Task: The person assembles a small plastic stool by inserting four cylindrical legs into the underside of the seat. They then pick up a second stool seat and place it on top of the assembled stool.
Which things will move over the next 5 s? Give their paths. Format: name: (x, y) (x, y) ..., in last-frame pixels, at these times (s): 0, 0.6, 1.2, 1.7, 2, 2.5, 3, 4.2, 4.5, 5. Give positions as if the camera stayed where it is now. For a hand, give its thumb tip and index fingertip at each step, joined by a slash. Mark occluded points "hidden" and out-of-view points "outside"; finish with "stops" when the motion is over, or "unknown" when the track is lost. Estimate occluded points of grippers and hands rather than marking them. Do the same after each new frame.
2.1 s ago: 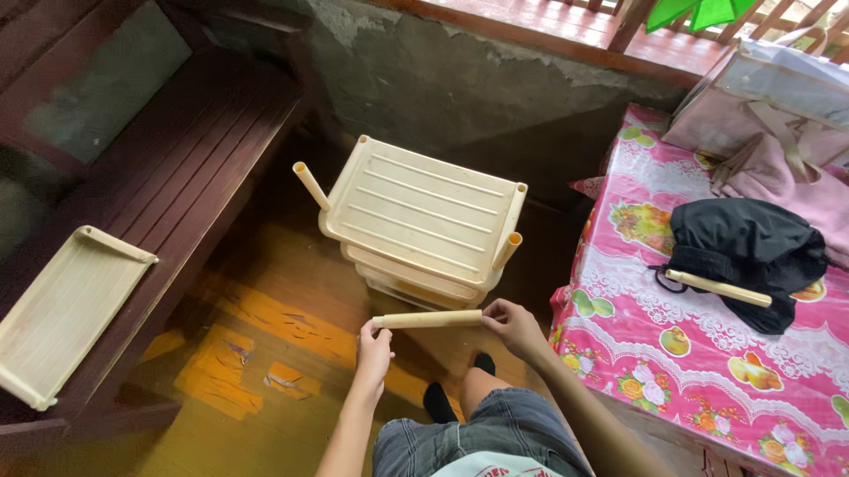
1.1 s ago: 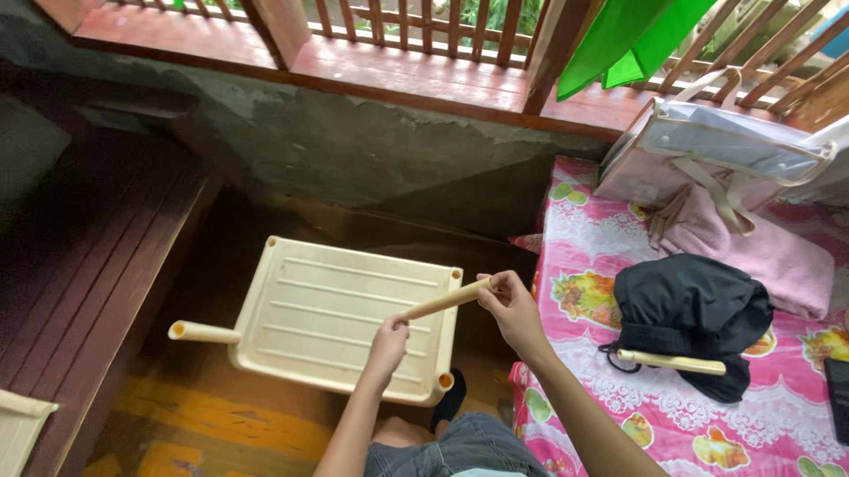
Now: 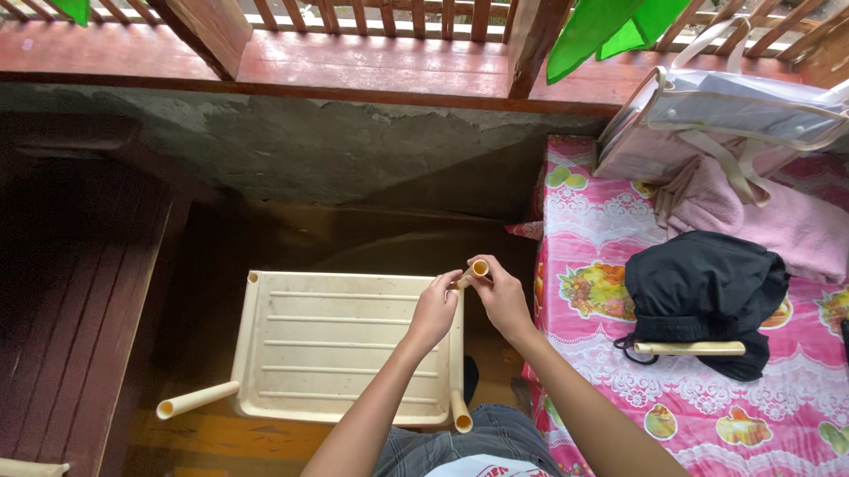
left hand: (451, 290)/(459, 271) (448, 289)/(455, 276) (451, 286)/(453, 266) (451, 284)/(454, 269) (450, 285)/(453, 270) (453, 282)/(458, 270) (450, 282)/(456, 272) (446, 294)/(452, 277) (437, 315)/(453, 298) (447, 362)/(470, 346)
right hand: (470, 275)/(474, 261) (459, 292)/(460, 274) (455, 276)/(459, 258) (455, 276)/(459, 264) (456, 272)/(484, 271) (459, 279)/(470, 265) (454, 273)/(485, 274) (467, 275)/(478, 279) (505, 313)/(494, 304) (546, 406)/(537, 378)

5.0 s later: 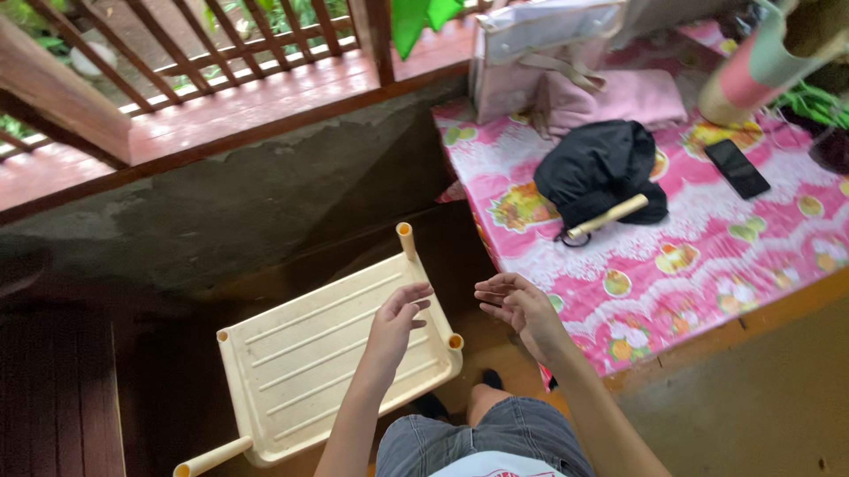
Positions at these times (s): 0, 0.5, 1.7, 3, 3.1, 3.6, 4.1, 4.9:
cream plastic tube leg: (608, 216) (608, 216) (608, 216) (609, 236) (614, 245) (618, 292) (596, 381) outside
left hand: (414, 305)/(428, 286) (519, 338)/(528, 317) (607, 291)/(612, 280) (572, 271)/(558, 263) (576, 278)/(562, 270) (580, 316)/(570, 316) (569, 429)/(544, 416) outside
right hand: (507, 300)/(491, 284) (636, 332)/(619, 320) (700, 269)/(682, 266) (654, 227)/(642, 215) (657, 236)/(647, 227) (656, 270)/(651, 266) (635, 346)/(617, 332) (533, 423)/(517, 413)

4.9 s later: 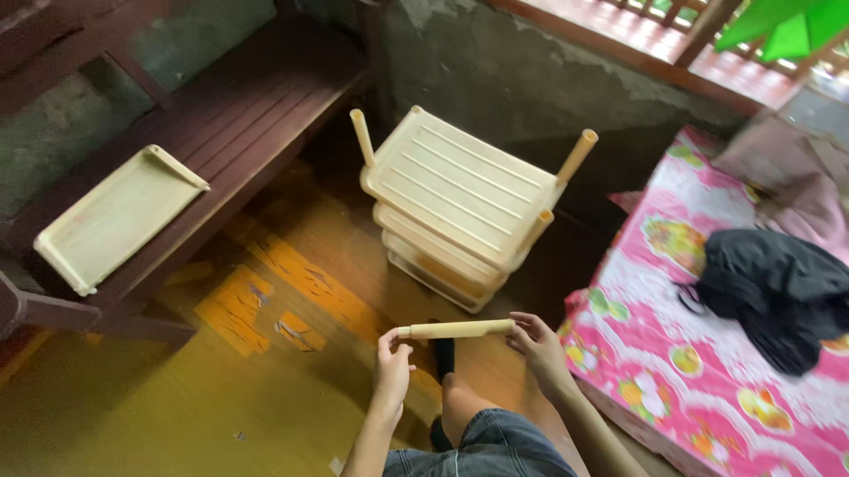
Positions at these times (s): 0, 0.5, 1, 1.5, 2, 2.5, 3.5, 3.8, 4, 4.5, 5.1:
cream plastic tube leg: (458, 329) (410, 228) (419, 175) (425, 131) (424, 106) (422, 125) (411, 140) (406, 116) (407, 100) (403, 93) (395, 86)
left hand: (405, 346)/(402, 332) (371, 249)/(370, 242) (380, 204)/(386, 207) (389, 164)/(399, 173) (396, 123)/(399, 139) (378, 111)/(386, 120) (358, 155)/(375, 152) (361, 169)/(382, 169) (385, 141)/(393, 142) (389, 122)/(398, 115) (391, 108)/(400, 105)
right hand: (515, 327)/(511, 316) (461, 221)/(459, 220) (441, 156)/(439, 162) (444, 124)/(438, 132) (426, 113)/(432, 120) (423, 134)/(430, 140) (413, 149)/(425, 151) (409, 128)/(420, 130) (410, 111)/(420, 114) (404, 102)/(411, 99) (394, 104)/(399, 101)

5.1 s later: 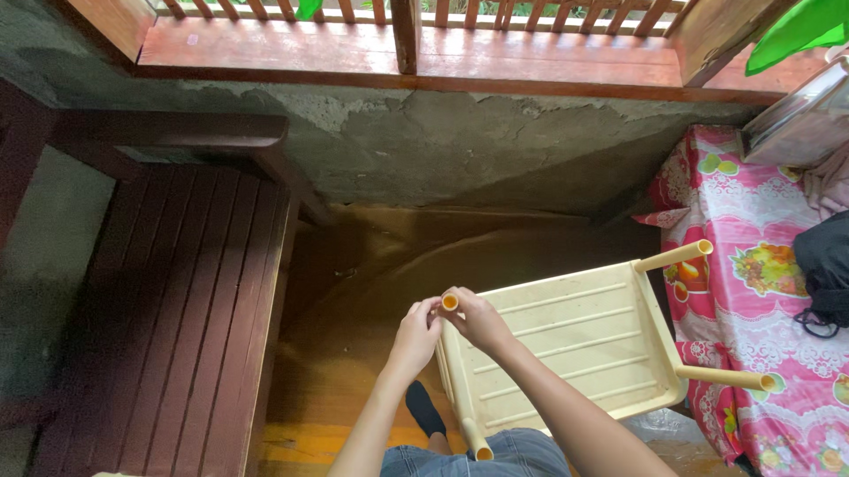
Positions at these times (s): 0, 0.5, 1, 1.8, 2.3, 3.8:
cream plastic tube leg: (447, 305) (444, 304) (444, 306) (445, 311) (450, 317) (439, 337)
left hand: (439, 316)/(440, 299) (436, 314)/(436, 295) (437, 316)/(440, 311) (438, 331)/(438, 315) (437, 335)/(440, 315) outside
right hand: (442, 312)/(444, 303) (439, 315)/(449, 289) (431, 300)/(455, 306) (434, 314)/(455, 307) (438, 320)/(466, 310) (473, 443)/(452, 446)

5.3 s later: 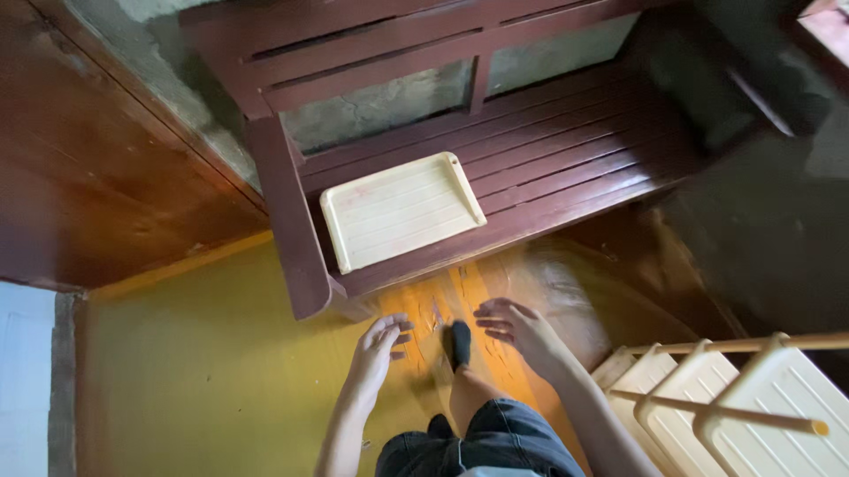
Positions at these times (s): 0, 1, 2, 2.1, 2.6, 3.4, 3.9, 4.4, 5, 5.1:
cream ribbed plastic tray seat: (402, 211) (402, 211) (425, 193) (430, 194) (458, 194) (486, 247) (498, 335) outside outside outside
left hand: (395, 329)/(406, 319) (369, 280)/(368, 281) (362, 277)/(345, 283) (365, 279)/(352, 288) (372, 255)/(361, 271) (373, 235)/(366, 249) (385, 266)/(379, 275) (524, 372)/(536, 341) outside outside
right hand: (501, 310)/(486, 310) (497, 232)/(494, 237) (489, 217)/(488, 223) (493, 215)/(489, 215) (530, 227)/(530, 228) (567, 316)/(562, 312) (567, 435)/(562, 424) outside outside outside

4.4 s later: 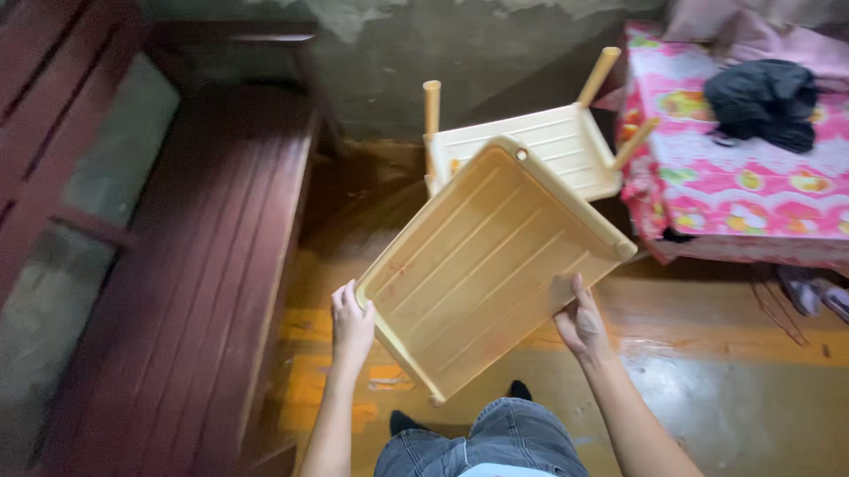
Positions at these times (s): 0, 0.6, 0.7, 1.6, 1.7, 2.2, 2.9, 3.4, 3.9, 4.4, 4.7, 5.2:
cream ribbed plastic tray seat: (488, 268) (637, 270) (634, 270) (607, 144) (598, 135) (566, 116) (554, 111) (555, 109) (564, 96) stops
left hand: (368, 302)/(350, 281) (574, 260)/(549, 210) (583, 256)/(563, 227) (497, 147)/(489, 162) (486, 137)/(482, 149) (475, 119)/(459, 126) (448, 152)/(451, 162) (444, 178)/(447, 171) (467, 185)/(454, 162) (459, 176)/(457, 161) (459, 182)/(456, 170) (460, 159)/(463, 171)
right hand: (580, 278)/(568, 270) (664, 247)/(655, 246) (654, 249)/(648, 245) (715, 179)/(758, 170) (713, 171)/(725, 172) (656, 155)/(645, 151) (646, 140)/(635, 139) (641, 134)/(617, 143) (513, 171)/(503, 164) (490, 187)/(477, 165) stops

